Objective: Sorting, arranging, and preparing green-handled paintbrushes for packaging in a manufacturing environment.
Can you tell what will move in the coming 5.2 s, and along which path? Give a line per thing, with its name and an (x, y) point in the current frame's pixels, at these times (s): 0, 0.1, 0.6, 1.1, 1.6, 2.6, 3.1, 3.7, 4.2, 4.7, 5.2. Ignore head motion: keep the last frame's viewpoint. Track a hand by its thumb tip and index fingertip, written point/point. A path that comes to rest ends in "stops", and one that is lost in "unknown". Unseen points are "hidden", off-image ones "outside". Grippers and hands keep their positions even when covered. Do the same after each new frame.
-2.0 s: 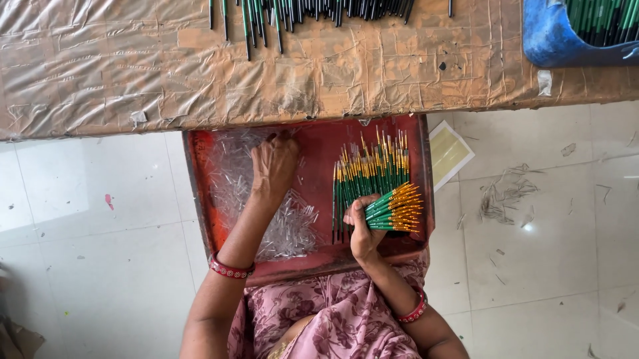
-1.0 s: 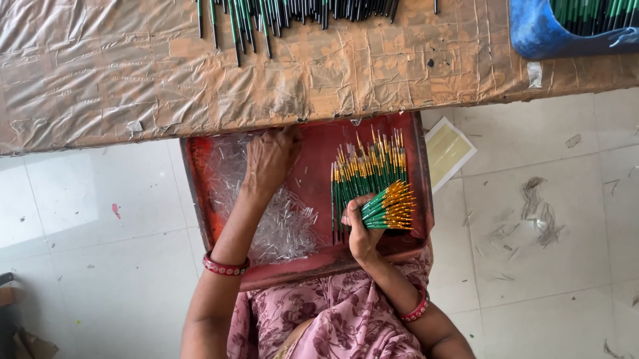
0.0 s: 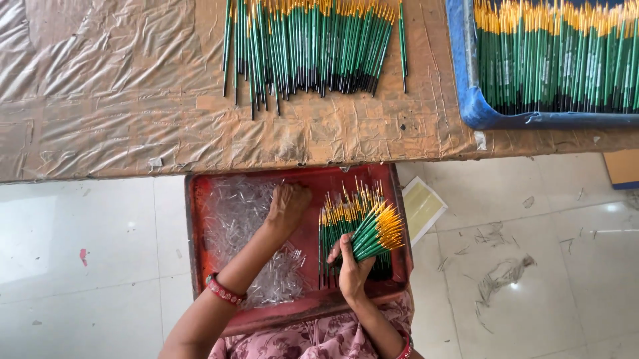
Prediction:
bunch of green paintbrushes: (375, 234) (377, 232) (374, 236) (377, 239) (352, 241) (332, 241) (361, 239) (364, 245) (364, 247) (363, 247) (348, 229)
left hand: (295, 204)/(299, 198) (289, 211)/(292, 207) (312, 202)/(320, 192) (310, 190)/(324, 185) (312, 210)/(312, 198) (313, 206)/(313, 199) (310, 205)/(321, 202) (319, 217)/(320, 216) (303, 201)/(313, 198) (311, 211)/(315, 211) (264, 191)/(265, 185)
right hand: (345, 238)/(343, 241) (349, 236)/(343, 238) (340, 241)/(339, 239) (337, 245)/(339, 247) (336, 245)/(340, 244) (327, 249)/(332, 249) (334, 248)/(333, 244) (331, 254)/(331, 251) (329, 256)/(330, 253) (328, 255)/(328, 253) (350, 233)/(355, 242)

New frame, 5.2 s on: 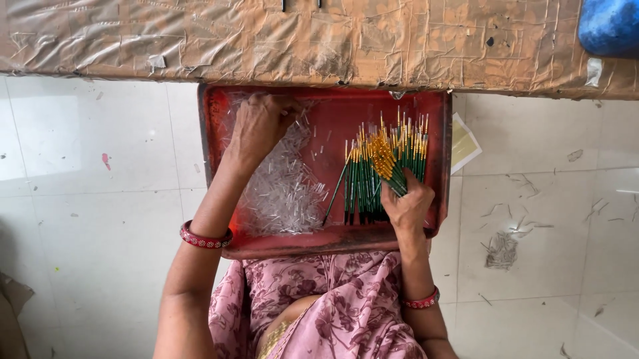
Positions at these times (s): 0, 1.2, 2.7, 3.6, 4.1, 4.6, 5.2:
bunch of green paintbrushes: (387, 168) (416, 160) (414, 179) (412, 173) (414, 187) (395, 172) (409, 185)
left hand: (295, 112)/(296, 105) (305, 129)/(307, 128) (354, 139)/(368, 127) (353, 150)/(350, 144) (352, 134)/(365, 129) (351, 149)/(351, 131) (351, 137)/(363, 132)
right hand: (389, 173)/(392, 182) (383, 175)/(378, 176) (377, 190)/(381, 183) (382, 176)/(381, 174) (374, 192)/(377, 188) (379, 176)/(384, 174) (373, 195)/(378, 188)

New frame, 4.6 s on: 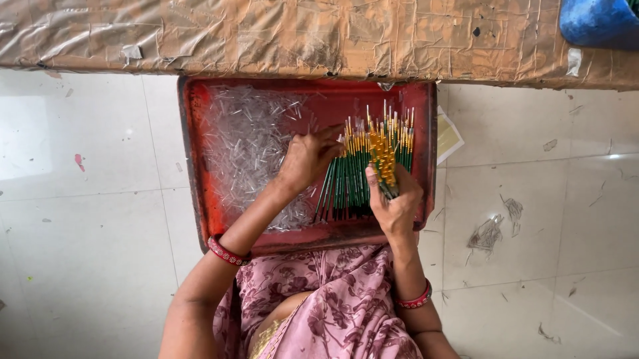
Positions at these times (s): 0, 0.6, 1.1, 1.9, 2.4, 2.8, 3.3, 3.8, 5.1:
bunch of green paintbrushes: (384, 167) (398, 179) (359, 178) (377, 158) (387, 160) (396, 161) (407, 184) (393, 169) (406, 172)
left hand: (341, 145)/(340, 127) (341, 132)/(353, 128) (338, 149)/(330, 149) (308, 180)/(309, 184) (302, 156)/(309, 150) (326, 150)/(331, 141) (341, 126)/(354, 126) (335, 143)/(337, 128) (339, 150)/(340, 134)
right hand: (369, 171)/(374, 169) (363, 190)/(368, 184) (361, 181)/(362, 181) (355, 173)/(349, 181) (360, 172)/(353, 171) (366, 171)/(362, 168) (364, 190)/(369, 186) (366, 177)/(370, 182) (374, 175)/(375, 176)

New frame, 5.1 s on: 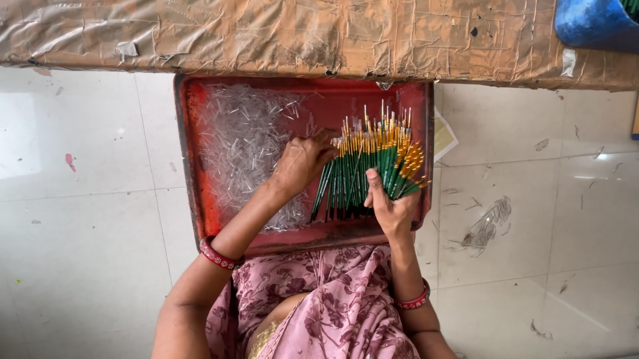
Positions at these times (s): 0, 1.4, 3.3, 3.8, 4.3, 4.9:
left hand: (334, 150)/(335, 134) (350, 152)/(350, 143) outside outside unknown
right hand: (369, 175)/(371, 176) (376, 171)/(372, 164) (374, 163)/(372, 164) unknown

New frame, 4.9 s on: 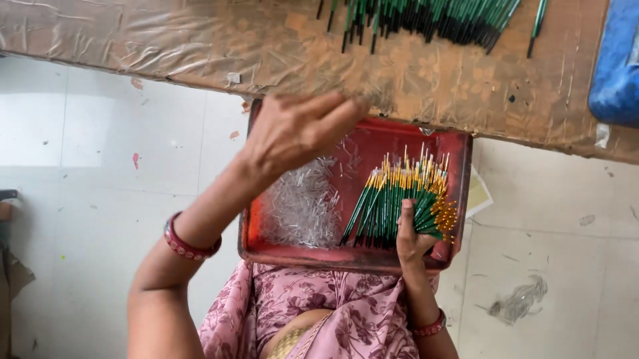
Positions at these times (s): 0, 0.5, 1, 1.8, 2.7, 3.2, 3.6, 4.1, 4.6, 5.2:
bunch of green paintbrushes: (431, 214) (426, 218) (442, 199) (432, 218) (439, 210) (433, 222) (401, 211) (438, 208) (436, 224) (422, 192)
left hand: (355, 105)/(352, 102) (317, 151)/(317, 155) (320, 157)/(319, 164) (386, 177)/(396, 174) (373, 180)/(374, 169) (387, 171)/(398, 172) (387, 174)/(393, 169) (383, 182)/(394, 170) (388, 167)/(402, 166) (364, 166)/(364, 157)
right hand: (409, 202)/(407, 205) (404, 205)/(403, 207) (411, 205)/(402, 205) (391, 218)/(390, 215) (409, 209)/(407, 201) (391, 225)/(396, 219) (391, 214)/(391, 212) (407, 212)/(406, 201) (394, 224)/(400, 218) (393, 195)/(396, 191)

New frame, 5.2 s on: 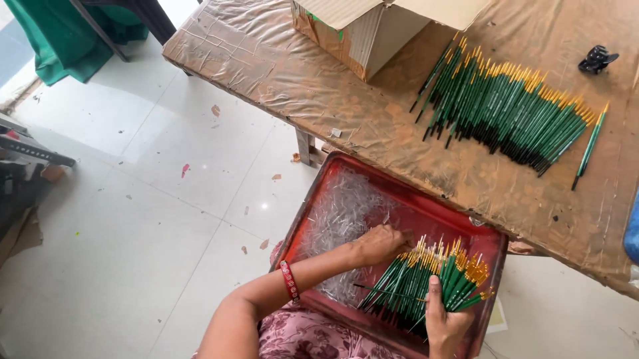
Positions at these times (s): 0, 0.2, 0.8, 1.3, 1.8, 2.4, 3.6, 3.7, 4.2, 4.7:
bunch of green paintbrushes: (461, 284) (464, 288) (470, 319) (460, 305) (453, 314) (432, 286) (440, 277) (436, 276) (430, 274) (438, 276)
left hand: (410, 248)/(411, 241) (411, 255)/(417, 250) (439, 252)/(449, 254) (418, 257)/(424, 247) (431, 248)/(440, 250) (429, 239)/(429, 236) (354, 234)/(357, 232) (357, 230)/(360, 229) (365, 228)/(369, 227) (359, 225)/(362, 226)
right hand: (435, 278)/(437, 276) (428, 281)/(427, 275) (427, 305)/(432, 302) (436, 294)/(439, 289) (424, 303)/(425, 298) (423, 292)/(423, 291) (417, 269)/(413, 267) (414, 269)/(409, 267) (406, 267)/(400, 266) (416, 269)/(404, 267)

